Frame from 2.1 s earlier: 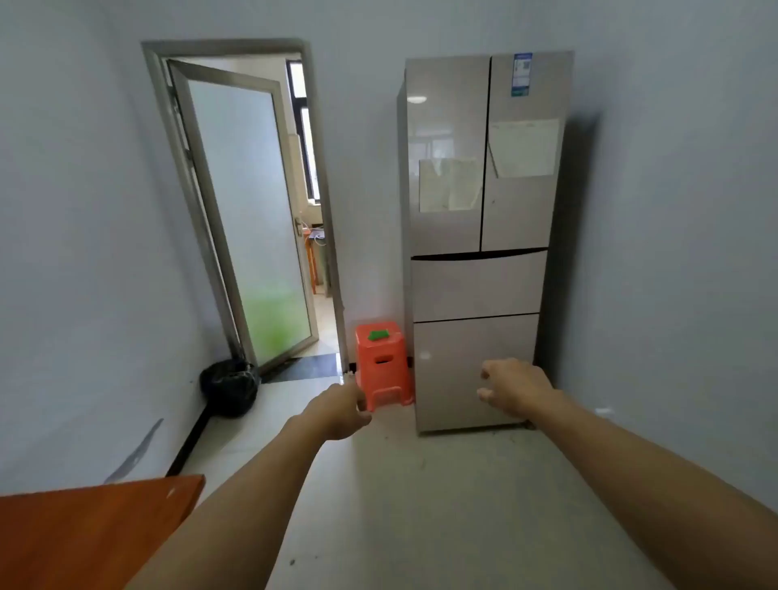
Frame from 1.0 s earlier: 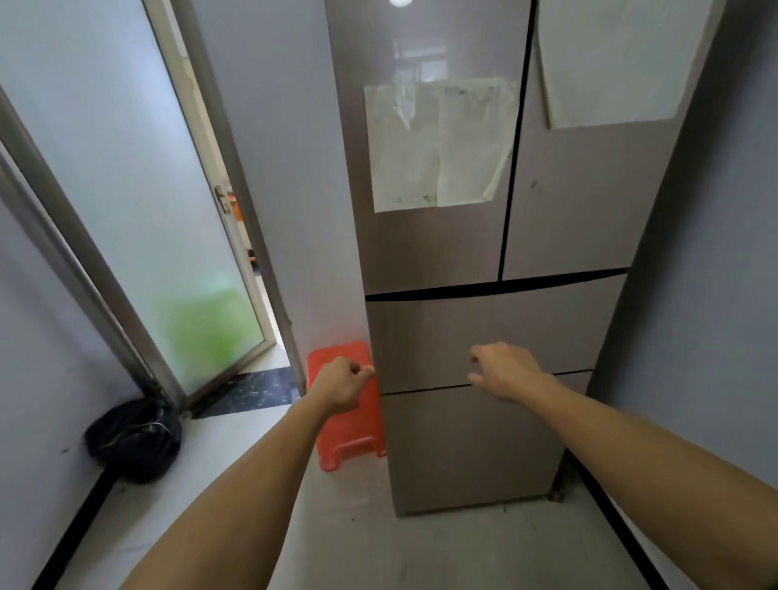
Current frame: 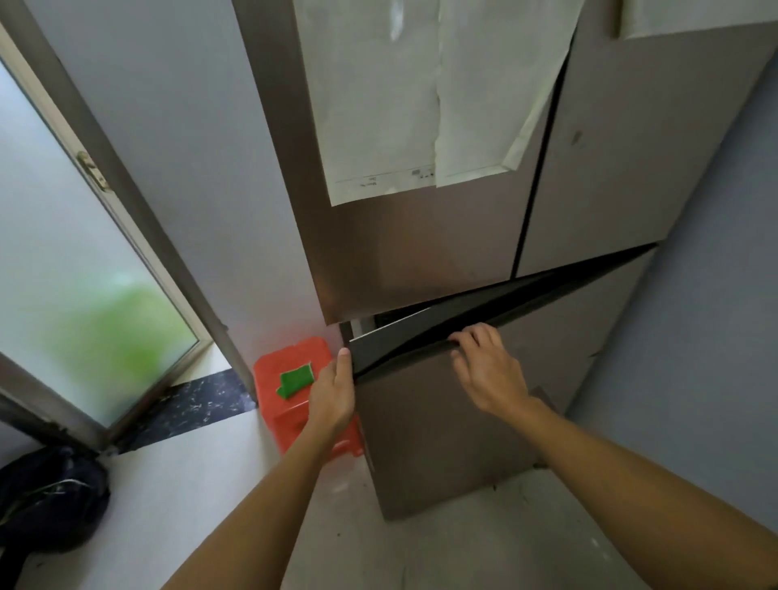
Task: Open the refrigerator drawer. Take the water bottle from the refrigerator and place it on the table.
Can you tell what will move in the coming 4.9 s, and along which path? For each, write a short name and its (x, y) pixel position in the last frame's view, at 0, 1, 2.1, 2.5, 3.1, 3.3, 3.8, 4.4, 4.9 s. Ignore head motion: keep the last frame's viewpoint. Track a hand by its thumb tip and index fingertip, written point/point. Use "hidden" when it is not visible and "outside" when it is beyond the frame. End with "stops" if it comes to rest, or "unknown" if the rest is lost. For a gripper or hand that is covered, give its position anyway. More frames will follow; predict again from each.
refrigerator middle door: (498, 353) (735, 471) outside (698, 338) stops
clear plastic refrigerator drawer: hidden (442, 321) (442, 321) (442, 321) (459, 325) (470, 329) (502, 347) (536, 363) (536, 363)
water bottle with red label: hidden hidden hidden hidden hidden hidden (477, 353) (477, 353) (480, 391)
left hand: (344, 343)/(357, 365) (757, 453)/(736, 447) (694, 380)/(673, 367) (478, 364)/(489, 367) (401, 322)/(420, 313) (401, 331)/(422, 324) (428, 387)/(454, 381) (465, 435)/(483, 431) (457, 394)/(462, 408)
right hand: (455, 350)/(453, 340) outside outside (599, 309)/(589, 323) (544, 276)/(529, 280) (552, 283)/(545, 288) (600, 329)/(594, 341) (588, 375)/(587, 395) (502, 369)/(506, 375)

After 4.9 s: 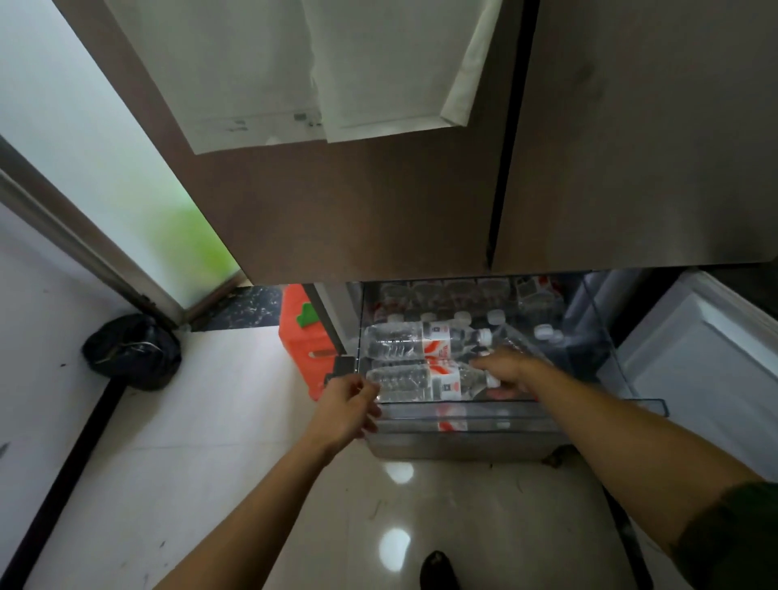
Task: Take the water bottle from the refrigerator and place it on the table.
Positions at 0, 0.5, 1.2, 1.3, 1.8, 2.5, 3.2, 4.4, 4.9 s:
water bottle with red label: (428, 382) (470, 369) (539, 370) (535, 371) (519, 370) (364, 536) hidden hidden hidden
water bottle with red label: (422, 341) (422, 341) (428, 326) (426, 325) (409, 340) outside hidden hidden hidden
left hand: (373, 383)/(377, 399) (408, 329)/(401, 339) (499, 350)/(503, 318) (494, 352)/(497, 322) (423, 321)/(409, 305) outside unknown
right hand: (468, 364)/(474, 371) (518, 335)/(517, 350) (569, 337)/(583, 346) (562, 332)/(578, 345) (528, 333)/(547, 332) (296, 504)/(322, 465) unknown

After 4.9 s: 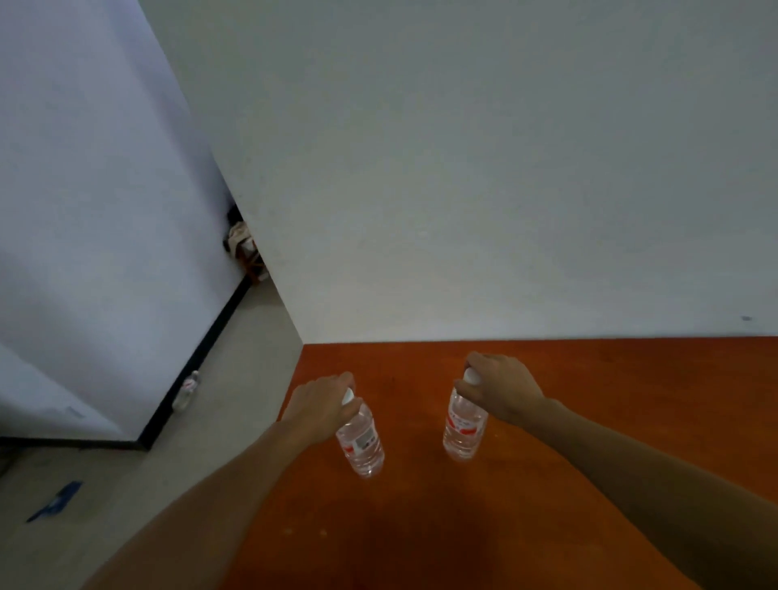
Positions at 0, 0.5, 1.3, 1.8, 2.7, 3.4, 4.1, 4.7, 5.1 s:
water bottle with red label: (466, 420) (410, 350) (391, 333) stops
water bottle with red label: (360, 437) (371, 358) (361, 350) (366, 338) stops
left hand: (364, 393)/(352, 390) (361, 317)/(362, 308) (366, 298)/(368, 294) (718, 587)/(705, 564) unknown
right hand: (454, 377)/(467, 371) (393, 312)/(399, 304) (417, 328)/(425, 311) outside unknown

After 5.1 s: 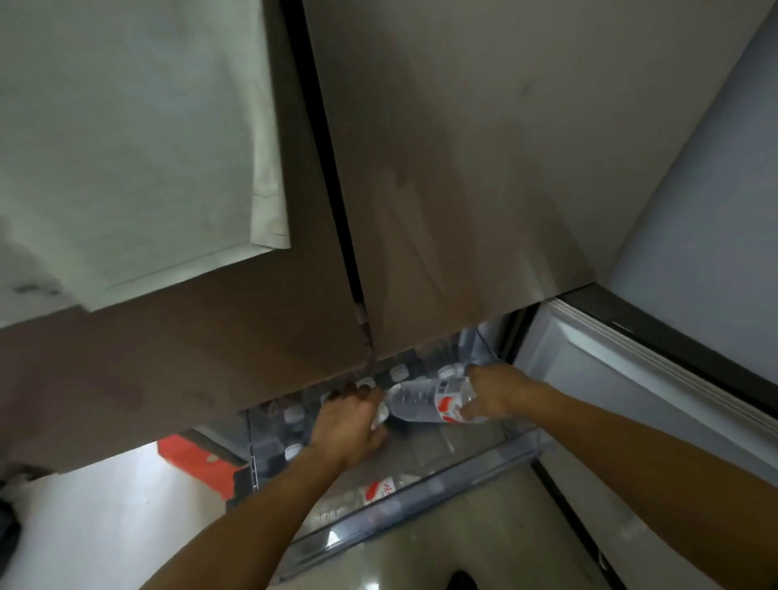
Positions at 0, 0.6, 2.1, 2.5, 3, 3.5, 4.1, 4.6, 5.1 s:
water bottle with red label: (346, 432) (297, 491) hidden hidden hidden hidden hidden hidden hidden
left hand: (384, 421)/(381, 390) (313, 468)/(294, 449) unknown
right hand: (455, 414)/(465, 381) (438, 402)/(455, 392) unknown

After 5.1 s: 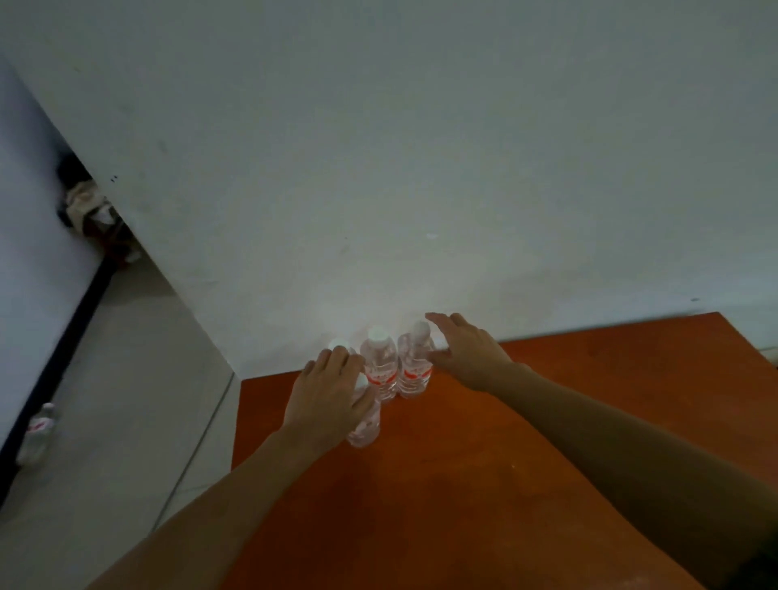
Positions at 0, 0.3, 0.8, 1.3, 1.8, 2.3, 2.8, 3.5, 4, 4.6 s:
water bottle with red label: (415, 360) (398, 341) stops
water bottle with red label: (363, 417) (344, 387) stops
left hand: (376, 385)/(360, 362) (474, 412)/(462, 400) outside outside unknown
right hand: (425, 351)/(427, 312) (545, 412)/(543, 389) outside unknown

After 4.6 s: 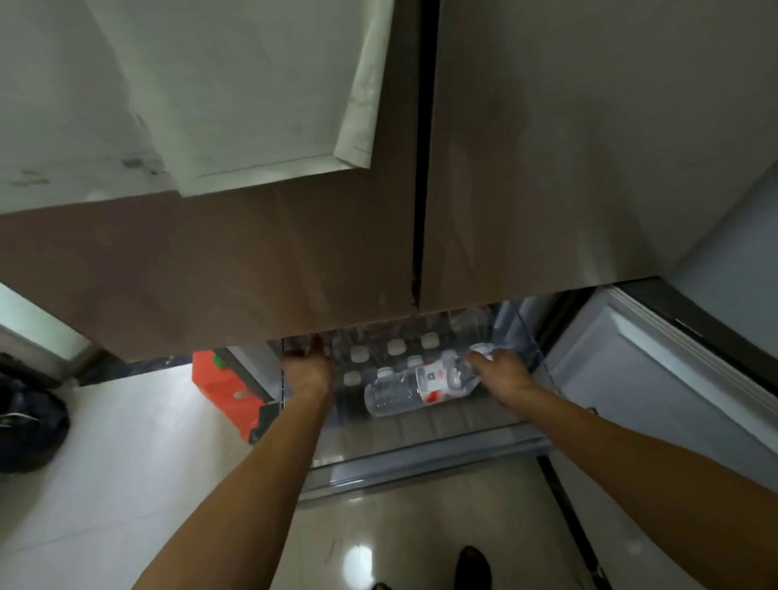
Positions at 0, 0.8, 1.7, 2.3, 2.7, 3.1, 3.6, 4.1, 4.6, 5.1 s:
water bottle with red label: (423, 384) (436, 410) hidden hidden hidden hidden hidden hidden hidden hidden
water bottle with red label: (306, 347) (312, 400) hidden hidden hidden hidden hidden hidden hidden hidden
left hand: (319, 339)/(318, 342) (273, 359)/(265, 363) unknown
right hand: (467, 352)/(472, 365) (428, 341)/(453, 333) unknown

